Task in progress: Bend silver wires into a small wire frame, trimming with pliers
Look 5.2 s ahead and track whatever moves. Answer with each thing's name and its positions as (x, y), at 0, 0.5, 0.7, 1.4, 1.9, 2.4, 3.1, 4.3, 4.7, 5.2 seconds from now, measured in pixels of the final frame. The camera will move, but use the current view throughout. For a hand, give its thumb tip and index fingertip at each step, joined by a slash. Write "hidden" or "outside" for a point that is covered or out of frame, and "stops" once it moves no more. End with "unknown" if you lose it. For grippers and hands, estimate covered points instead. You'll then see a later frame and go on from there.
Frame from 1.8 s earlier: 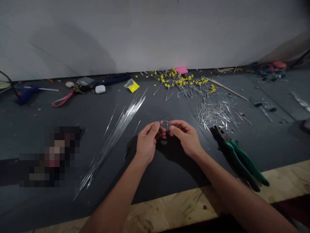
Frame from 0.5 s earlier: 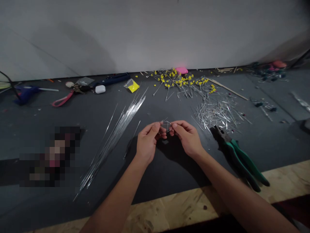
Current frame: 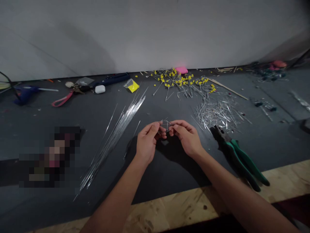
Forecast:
left hand: (158, 124)/(162, 125) (159, 124)/(162, 124) (159, 124)/(162, 124) (161, 125)/(163, 124) (160, 125)/(163, 124) (159, 125)/(163, 125) (160, 125)/(164, 126) (165, 128)/(167, 129) (164, 128)/(167, 129) (165, 128)/(168, 126)
right hand: (174, 126)/(171, 124) (174, 124)/(170, 124) (174, 124)/(170, 124) (174, 124)/(171, 123) (174, 124)/(170, 123) (174, 124)/(171, 126) (174, 124)/(173, 128) (170, 131)/(174, 134) (170, 130)/(174, 134) (171, 127)/(170, 126)

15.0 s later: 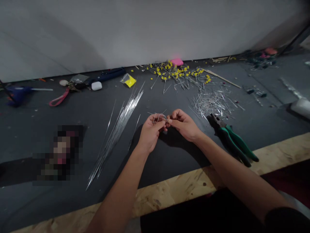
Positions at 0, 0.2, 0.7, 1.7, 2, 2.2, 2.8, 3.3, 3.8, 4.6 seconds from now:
small silver wire frame: (160, 118) (161, 118) (161, 119) (160, 117) (161, 121) (163, 121) (167, 121) (167, 122) (167, 122) (165, 123)
left hand: (167, 122)/(162, 117) (167, 123)/(163, 117) (168, 123)/(164, 116) (167, 122)/(162, 115) (167, 124)/(161, 116) (167, 125)/(158, 113) (164, 118)/(163, 117) (160, 119)/(163, 118) (160, 120)/(163, 119) (158, 118)/(163, 120)
right hand: (170, 121)/(175, 119) (170, 122)/(175, 119) (170, 120)/(177, 119) (170, 122)/(179, 121) (170, 124)/(178, 122) (171, 123)/(176, 121) (173, 118)/(172, 119) (174, 120)/(175, 121) (173, 121)/(174, 122) (170, 122)/(170, 124)

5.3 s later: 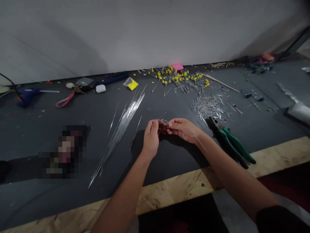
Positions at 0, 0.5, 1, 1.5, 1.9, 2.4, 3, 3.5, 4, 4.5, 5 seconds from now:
left hand: (156, 120)/(161, 123) (157, 119)/(161, 120) (163, 123)/(163, 123) (164, 123)/(165, 122) (163, 122)/(165, 119) (163, 122)/(166, 121) (162, 121)/(164, 123) (161, 121)/(161, 122) (160, 121)/(160, 122) (159, 120)/(159, 121) (161, 121)/(162, 122)
right hand: (168, 125)/(169, 127) (167, 123)/(168, 124) (168, 122)/(169, 122) (169, 120)/(170, 122) (170, 119)/(172, 120) (171, 119)/(172, 120) (171, 119)/(172, 121) (170, 119)/(172, 122) (171, 119)/(171, 122) (170, 120)/(171, 120) (168, 122)/(172, 119)

